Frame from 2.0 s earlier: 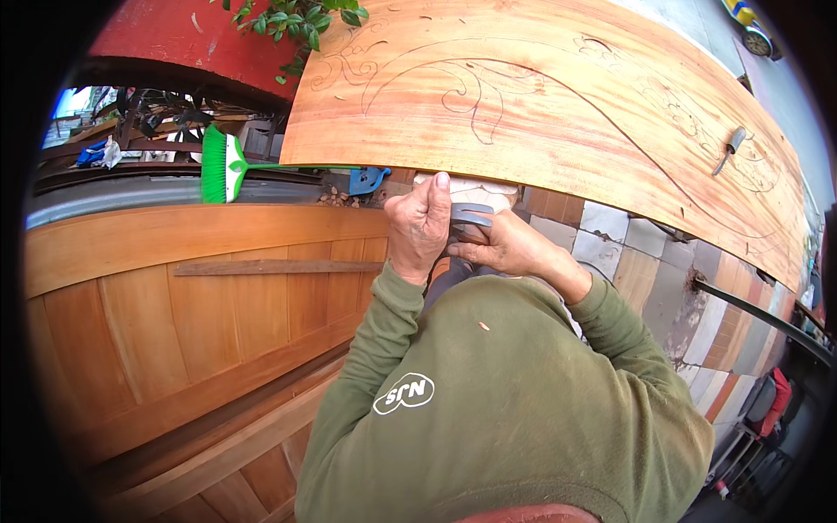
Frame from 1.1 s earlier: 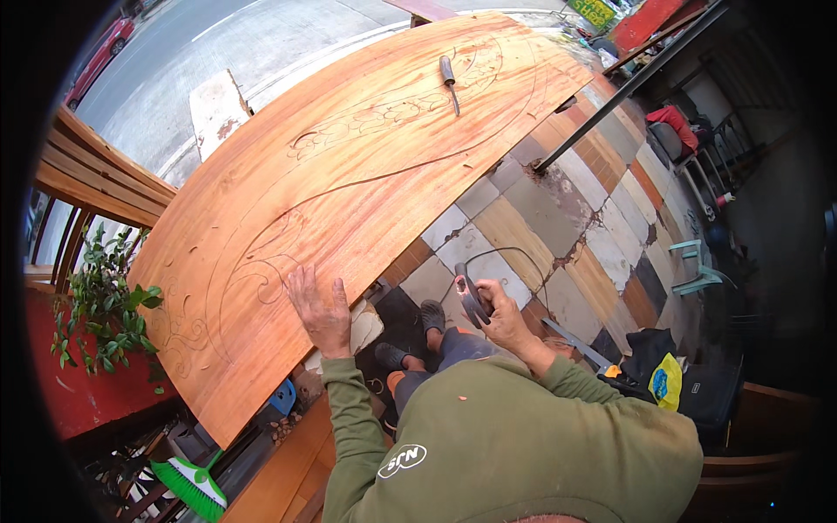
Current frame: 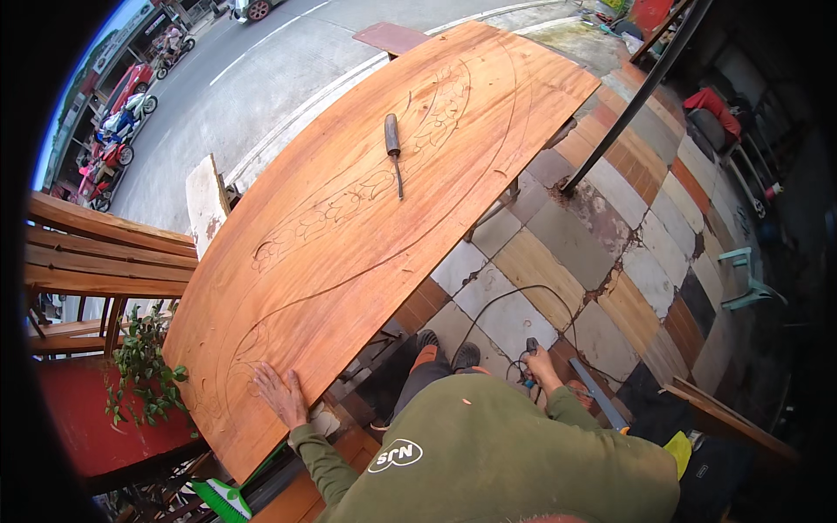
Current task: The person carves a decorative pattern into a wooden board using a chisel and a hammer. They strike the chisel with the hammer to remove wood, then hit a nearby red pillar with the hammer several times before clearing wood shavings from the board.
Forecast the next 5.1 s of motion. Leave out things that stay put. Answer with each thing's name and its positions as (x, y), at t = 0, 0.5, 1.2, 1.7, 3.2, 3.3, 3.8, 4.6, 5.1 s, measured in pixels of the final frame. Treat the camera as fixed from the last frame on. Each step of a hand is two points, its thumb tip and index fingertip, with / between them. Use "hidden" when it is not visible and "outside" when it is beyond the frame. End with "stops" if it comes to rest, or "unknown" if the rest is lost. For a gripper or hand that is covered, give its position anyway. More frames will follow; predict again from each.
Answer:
claw hammer with short wooden handle: (532, 348) (558, 313) (530, 112) (514, 116) (518, 105) (532, 92) (545, 66) (526, 42) (498, 27)
wood-handled chisel: (394, 152) (394, 152) (394, 152) (394, 152) (457, 118) (477, 112) (490, 91) (471, 86) (471, 86)
left hand: (291, 370)/(262, 362) (279, 349)/(250, 355) (272, 322)/(250, 334) (302, 308)/(280, 325) (474, 89)/(456, 82) (497, 85)/(480, 78) (511, 68)/(493, 57) (489, 58)/(471, 54) (486, 59)/(468, 51)
right hand: (523, 356)/(527, 352) (547, 313)/(551, 315) (516, 117)/(521, 125) (500, 126)/(501, 119) (511, 112)/(508, 103) (524, 96)/(521, 86) (536, 73)/(535, 59) (520, 49)/(514, 38) (491, 37)/(486, 28)

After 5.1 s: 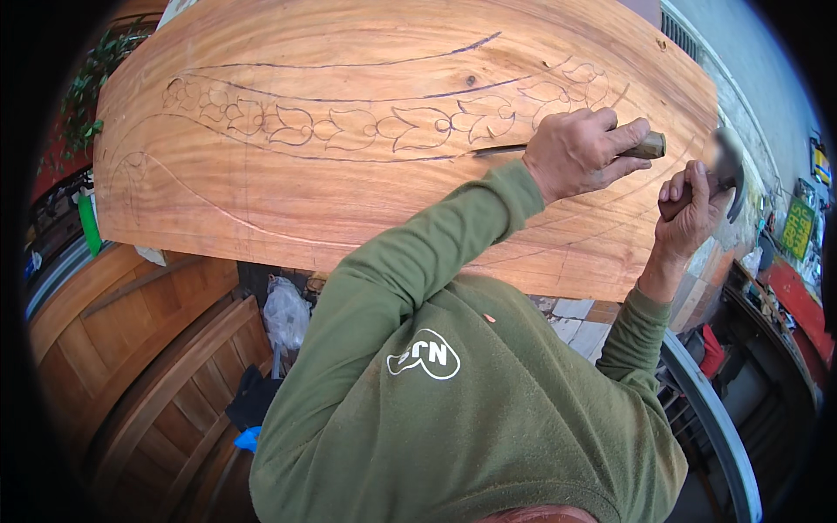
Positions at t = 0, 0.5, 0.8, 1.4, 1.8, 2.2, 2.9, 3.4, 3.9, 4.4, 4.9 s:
claw hammer with short wooden handle: (715, 180) (663, 160) (674, 156) (699, 171) (656, 157) (652, 164) (709, 194) (645, 173) (680, 188) (724, 215) (705, 213)
wood-handled chisel: (573, 148) (568, 148) (568, 145) (565, 148) (560, 148) (558, 150) (558, 150) (550, 152) (546, 158) stops
left hand: (641, 165)/(645, 126) (637, 168)/(642, 128) (634, 164)/(638, 123) (637, 173)/(622, 134) (635, 170)/(623, 133) (631, 169)/(622, 130) (629, 174)/(619, 136) (622, 181)/(616, 144) (621, 192)/(616, 150) (620, 191)/(613, 148) (615, 189)/(609, 147)
right hand: (692, 166)/(709, 151) (639, 160)/(666, 128) (660, 155)/(677, 134) (669, 154)/(702, 130) (655, 156)/(685, 134) (644, 158)/(677, 133) (698, 167)/(714, 164) (656, 174)/(688, 160) (654, 182)/(685, 159) (701, 188)/(713, 177) (695, 186)/(714, 185)

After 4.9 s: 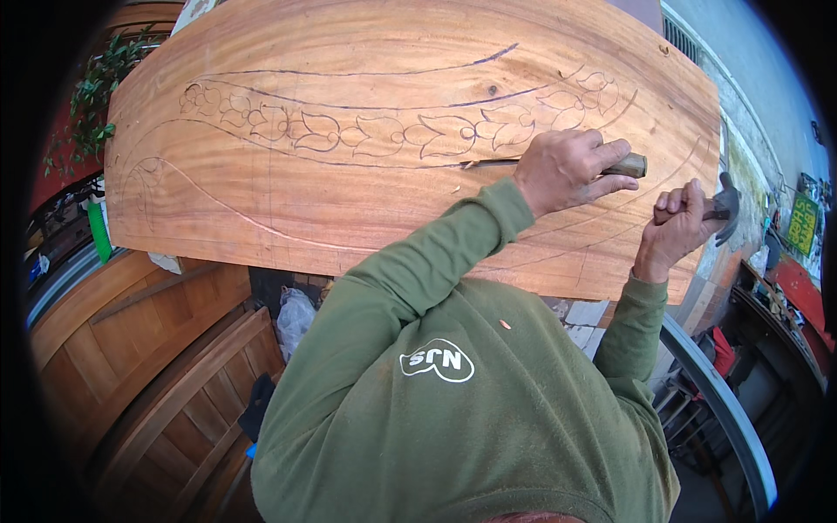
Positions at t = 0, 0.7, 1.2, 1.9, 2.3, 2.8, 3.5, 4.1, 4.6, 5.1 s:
claw hammer with short wooden handle: (713, 209) (728, 206) (680, 201) (725, 226) (724, 231) (629, 183) (720, 243) (630, 202) (683, 221) (704, 247)
wood-handled chisel: (560, 163) (551, 162) (548, 168) (540, 170) (535, 170) (530, 166) (523, 173) (514, 173) (508, 175) (502, 177)
left hand: (630, 190)/(622, 150) (626, 186)/(618, 146) (621, 197)/(616, 152) (612, 201)/(610, 157) (608, 201)/(605, 158) (607, 196)/(604, 157) (599, 204)/(595, 163) (592, 204)/(586, 165) (585, 208)/(580, 167) (580, 210)/(577, 171)
right hand: (702, 184)/(719, 181) (693, 177)/(716, 164) (672, 189)/(700, 174) (689, 192)/(707, 182) (686, 194)/(700, 190) (628, 189)/(663, 169) (683, 206)/(709, 197) (612, 199)/(649, 174) (654, 207)/(690, 190) (690, 217)/(700, 223)

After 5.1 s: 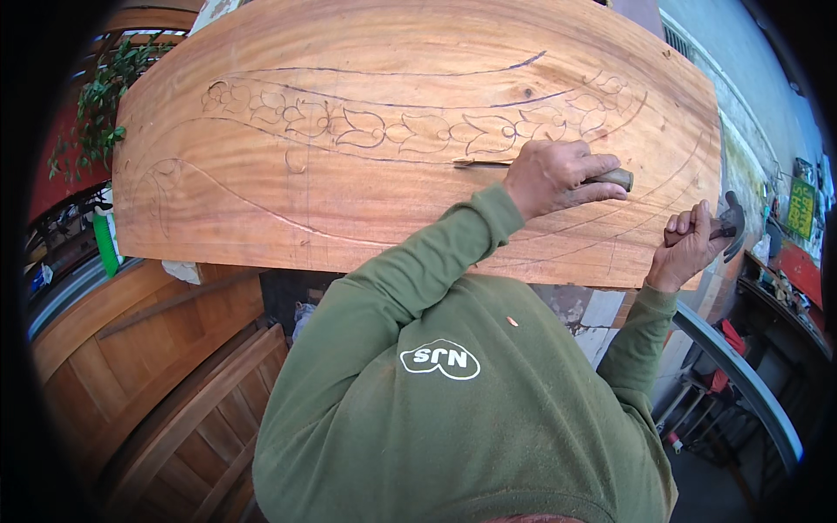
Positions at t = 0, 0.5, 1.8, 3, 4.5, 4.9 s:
claw hammer with short wooden handle: (721, 228) (632, 201) (629, 198) (614, 210) (593, 196) (590, 195)
wood-handled chisel: (547, 171) (540, 174) (527, 171) (513, 176) (496, 167) (493, 166)
left hand: (618, 199)/(612, 164) (611, 204)/(606, 169) (597, 197)/(587, 163) (582, 207)/(571, 173) (570, 198)/(556, 163) (565, 196)/(551, 162)
right hand: (706, 202)/(714, 207) (634, 203)/(671, 187) (613, 196)/(653, 172) (597, 205)/(641, 183) (597, 195)/(637, 177) (586, 193)/(622, 177)

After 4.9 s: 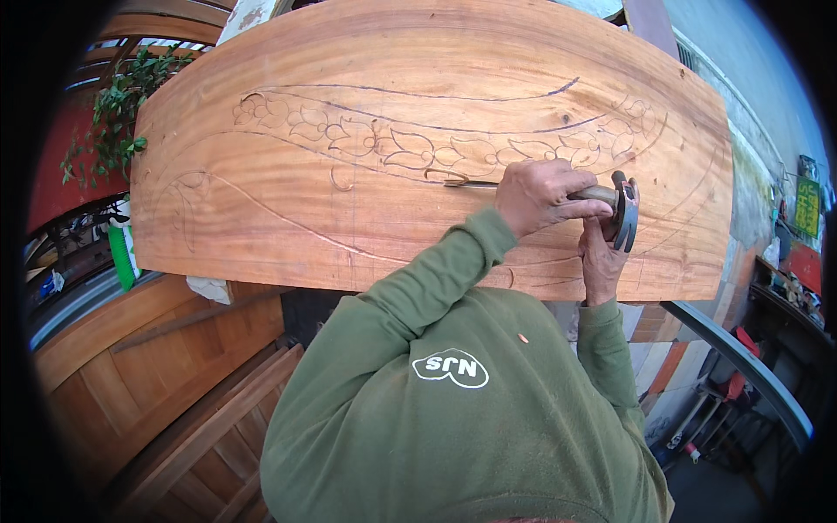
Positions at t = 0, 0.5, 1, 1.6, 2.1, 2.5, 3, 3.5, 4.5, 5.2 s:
claw hammer with short wooden handle: (621, 213) (642, 213) (631, 214) (621, 208) (616, 220) (590, 239) (584, 247) (603, 243) (581, 251) (571, 250)
wood-handled chisel: (536, 190) (529, 189) (520, 189) (502, 231) (452, 261) (511, 231) (495, 228) (503, 214) (498, 223) (498, 223)
left hand: (603, 216)/(589, 184) (595, 214)/(580, 182) (592, 212)/(574, 183) (560, 268)/(558, 215) (442, 327)/(489, 191) (561, 257)/(554, 200) (527, 252)/(548, 220) (532, 244)/(544, 200) (562, 225)/(564, 201) (543, 219)/(545, 207)
right hand: (618, 211)/(649, 194) (618, 210)/(643, 190) (599, 213)/(629, 186) (596, 207)/(609, 199) (586, 223)/(592, 208) (561, 233)/(600, 198) (555, 237)/(598, 211) (564, 244)/(612, 204) (612, 238)/(562, 228) (568, 305)/(576, 236)

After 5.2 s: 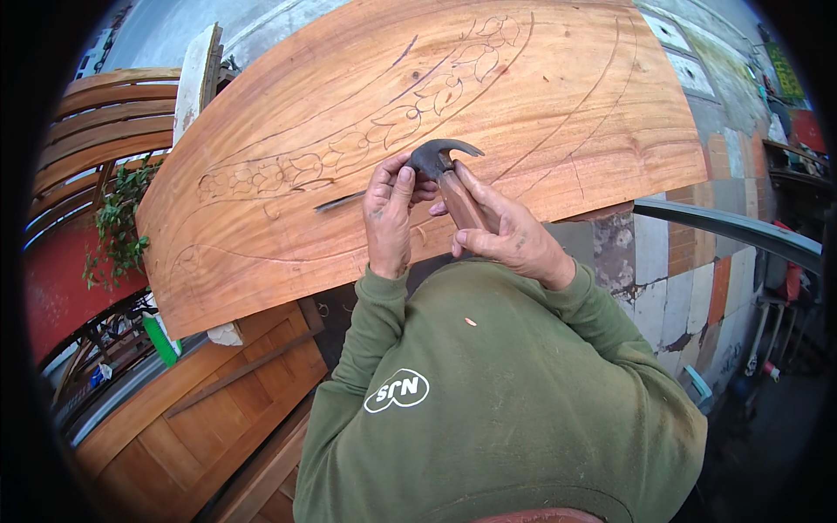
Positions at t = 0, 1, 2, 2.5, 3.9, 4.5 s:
claw hammer with short wooden handle: (450, 183) (432, 215) (372, 240) (361, 243) stops
left hand: (407, 168)/(414, 157) (388, 221)/(411, 214) (343, 241)/(348, 239) (322, 239)/(315, 230) (320, 242)/(319, 236) (320, 240)/(318, 237)
right hand: (459, 236)/(453, 169) (467, 210)/(451, 190) (459, 195)/(454, 189) (459, 192)/(454, 188) (463, 188)/(456, 183) (429, 232)/(427, 205)

